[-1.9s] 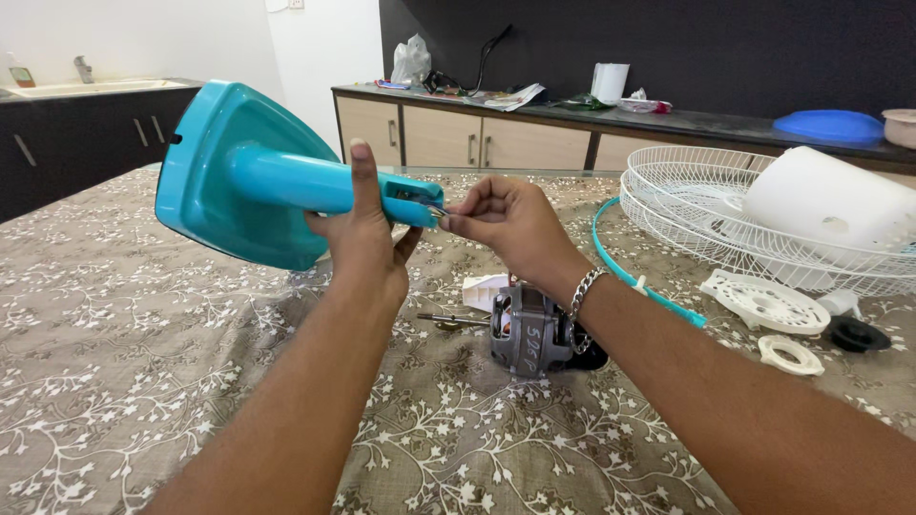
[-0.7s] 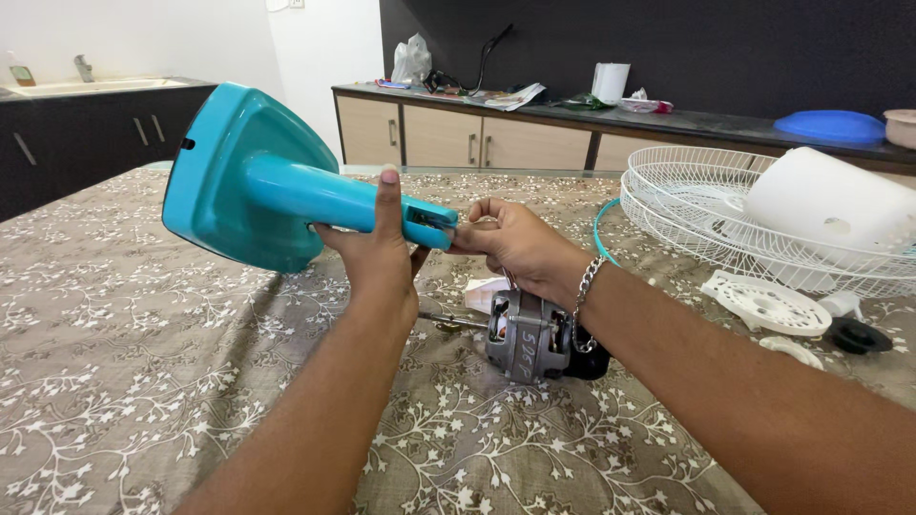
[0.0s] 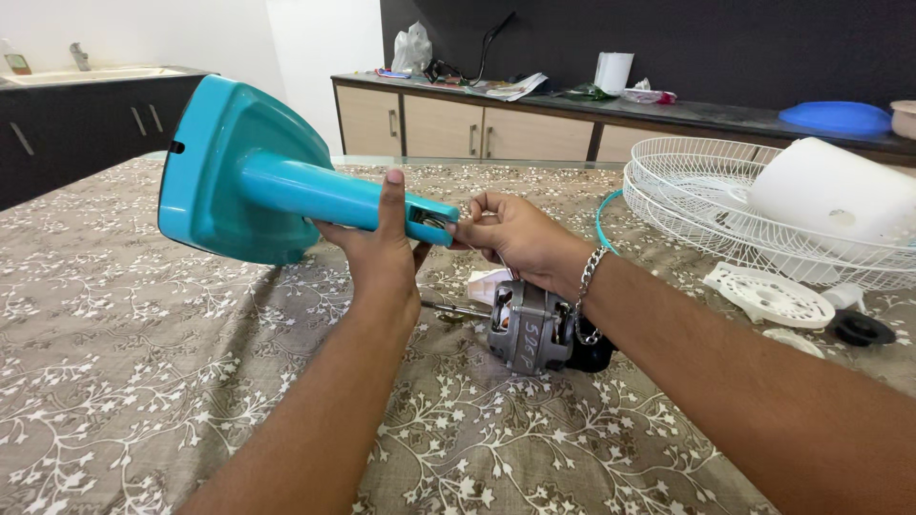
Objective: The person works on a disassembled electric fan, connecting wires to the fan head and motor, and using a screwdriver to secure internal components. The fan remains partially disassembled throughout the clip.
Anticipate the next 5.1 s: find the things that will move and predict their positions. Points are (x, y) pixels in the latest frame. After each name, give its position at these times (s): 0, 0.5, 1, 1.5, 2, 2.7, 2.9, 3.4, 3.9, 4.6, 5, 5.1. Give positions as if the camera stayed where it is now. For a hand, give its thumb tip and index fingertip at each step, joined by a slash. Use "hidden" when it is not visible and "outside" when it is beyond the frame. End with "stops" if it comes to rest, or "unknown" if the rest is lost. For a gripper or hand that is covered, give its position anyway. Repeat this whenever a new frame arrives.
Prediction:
teal fan base with neck: (269, 177) (271, 184) (275, 182) (273, 176) (272, 175) (264, 171) (254, 192) (246, 231) (264, 213) (263, 228) stops
left hand: (397, 180)/(309, 209) (398, 188)/(312, 211) (399, 183)/(314, 214) (393, 176)/(315, 209) (412, 187)/(318, 201) (412, 207)/(312, 217) (412, 232)/(314, 227) (428, 242)/(324, 237) (424, 252)/(356, 215) (367, 232)/(374, 239) (362, 226)/(358, 233) (361, 228)/(355, 235)
right hand: (455, 227)/(468, 223) (461, 236)/(466, 228) (461, 243)/(464, 240) (464, 227)/(481, 226) (461, 229)/(479, 225) (451, 228)/(471, 220) (445, 237)/(463, 226) (443, 240)/(444, 224) (449, 246)/(444, 240) (440, 263)/(456, 227) (441, 273)/(449, 243) (441, 271)/(450, 244)

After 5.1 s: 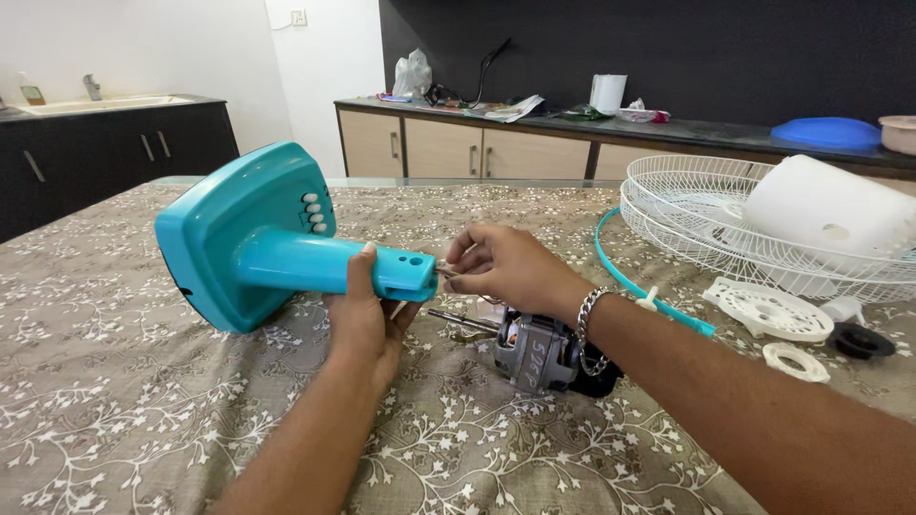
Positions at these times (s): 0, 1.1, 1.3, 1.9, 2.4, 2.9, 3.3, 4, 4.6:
teal fan base with neck: (266, 250) (265, 248) (267, 247) (246, 235) (252, 219) (231, 229) (242, 207) (230, 251) (229, 260)
left hand: (368, 249)/(362, 256) (360, 255)/(360, 258) (366, 256)/(360, 258) (365, 271)/(357, 269) (373, 267)/(365, 264) (360, 268)/(370, 248) (375, 275)/(390, 246) (367, 261)/(365, 259) (361, 257)/(360, 259)
right hand: (446, 290)/(453, 264) (446, 289)/(454, 266) (440, 285)/(451, 262) (449, 298)/(463, 271) (439, 306)/(453, 270) (448, 303)/(444, 282) (443, 295)/(457, 261) (481, 195)/(492, 188) (493, 394)/(497, 306)

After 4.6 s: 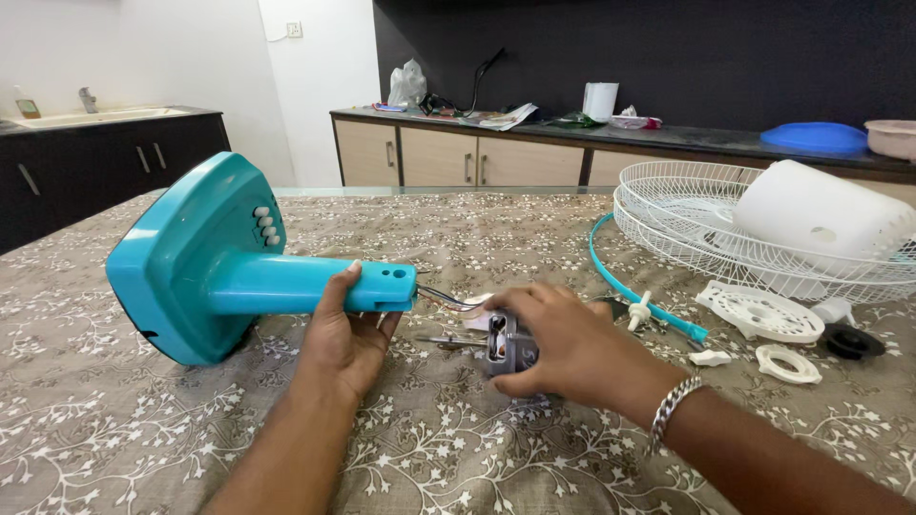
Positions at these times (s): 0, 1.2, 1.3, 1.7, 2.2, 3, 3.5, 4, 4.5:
teal fan base with neck: (225, 272) (248, 267) (243, 267) (225, 272) (207, 276) (281, 272) stops
fan motor with wires and white bracket: (518, 351) (522, 326) stops
left hand: (356, 267)/(356, 269) (372, 271)/(370, 274) (369, 271)/(368, 273) (361, 270)/(356, 271) (348, 263)/(333, 263) (417, 303)/(407, 333) (482, 351)/(463, 327) (486, 353)/(478, 324) (482, 342)/(477, 308)
right hand: (488, 401)/(492, 313) (476, 322)/(476, 271) (448, 335)/(445, 282) (448, 262)/(462, 282) (506, 210)/(494, 232) (489, 223)/(482, 240) (529, 304)/(510, 297) (545, 457)/(518, 453) (520, 319)/(519, 250)

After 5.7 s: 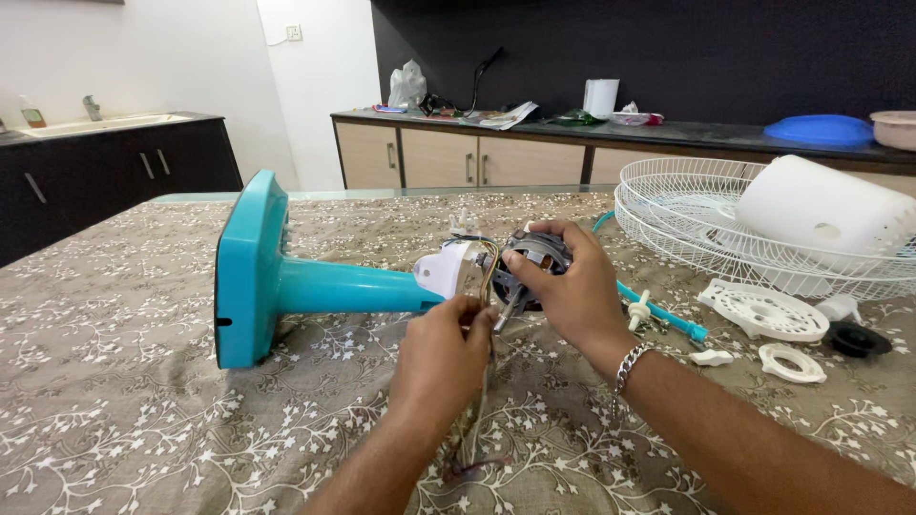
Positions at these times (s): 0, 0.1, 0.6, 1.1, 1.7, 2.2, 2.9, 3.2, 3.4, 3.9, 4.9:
fan motor with wires and white bracket: (530, 269) (528, 258) (544, 236) (537, 304) (541, 288) (546, 283) (536, 304) (536, 308) (513, 312) (538, 285) (520, 297)
left hand: (488, 316)/(479, 314) (497, 309)/(506, 325) (493, 300)/(501, 323) (460, 294)/(448, 319) (518, 279)/(494, 301) (501, 333)/(503, 359) (454, 313)/(463, 315) (446, 285)/(449, 290) (461, 245)/(455, 236) (514, 311)/(512, 299) (460, 308)/(461, 286)
right hand: (510, 258)/(534, 235) (516, 247)/(537, 227) (579, 194)/(544, 188) (541, 302)/(524, 261) (520, 293)/(532, 258) (568, 264)/(552, 234) (592, 300)/(542, 253) (580, 312)/(532, 270) (516, 319)/(505, 275) (528, 279)/(539, 253) (540, 281)/(532, 254)

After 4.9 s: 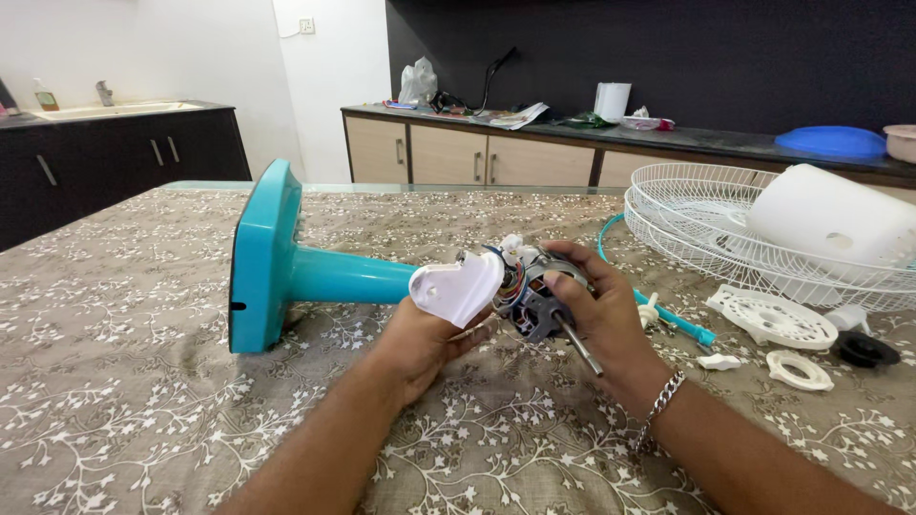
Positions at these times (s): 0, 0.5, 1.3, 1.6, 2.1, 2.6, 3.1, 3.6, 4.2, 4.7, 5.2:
fan motor with wires and white bracket: (535, 293) (528, 311) (552, 316) (555, 323) (534, 325) (525, 333) (536, 309) (538, 298) (526, 305) (522, 311) (511, 321)
left hand: (473, 303)/(474, 282) (455, 302)/(471, 279) (460, 292)/(485, 267) (469, 302)/(486, 277) (508, 280)/(505, 246) (502, 312)/(527, 269) (520, 255)/(489, 248) (440, 273)/(480, 307) (443, 338)/(461, 326) (431, 331)/(456, 327) (457, 292)/(460, 292)
right hand: (554, 280)/(546, 252) (537, 317)/(528, 275) (590, 319)/(545, 278) (589, 328)/(548, 288) (549, 297)/(524, 283) (524, 312)/(519, 286) (544, 283)/(542, 265) (556, 281)/(553, 256) (552, 288)/(545, 258) (547, 297)/(540, 264) (513, 329)/(516, 287)

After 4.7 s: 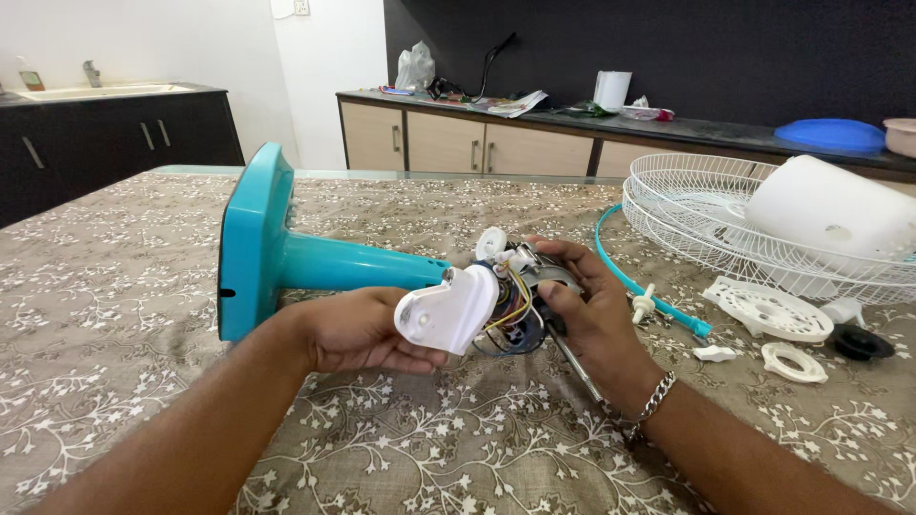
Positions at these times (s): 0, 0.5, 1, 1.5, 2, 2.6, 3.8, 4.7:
fan motor with wires and white bracket: (520, 300) (508, 311) (516, 297) (515, 299) (500, 319) (496, 320) (505, 277) (494, 275)
left hand: (427, 320)/(452, 316) (453, 281)/(457, 281) (443, 360)/(457, 353) (432, 310)/(454, 305) (476, 266)/(479, 274) (509, 304)/(492, 329) (467, 320)/(518, 234) (484, 310)/(487, 260)
right hand: (545, 287)/(539, 253) (511, 319)/(514, 276) (528, 294)/(529, 256) (525, 296)/(526, 258) (490, 318)/(502, 280) (499, 316)/(520, 259) (527, 295)/(538, 245) (519, 299)/(531, 244)

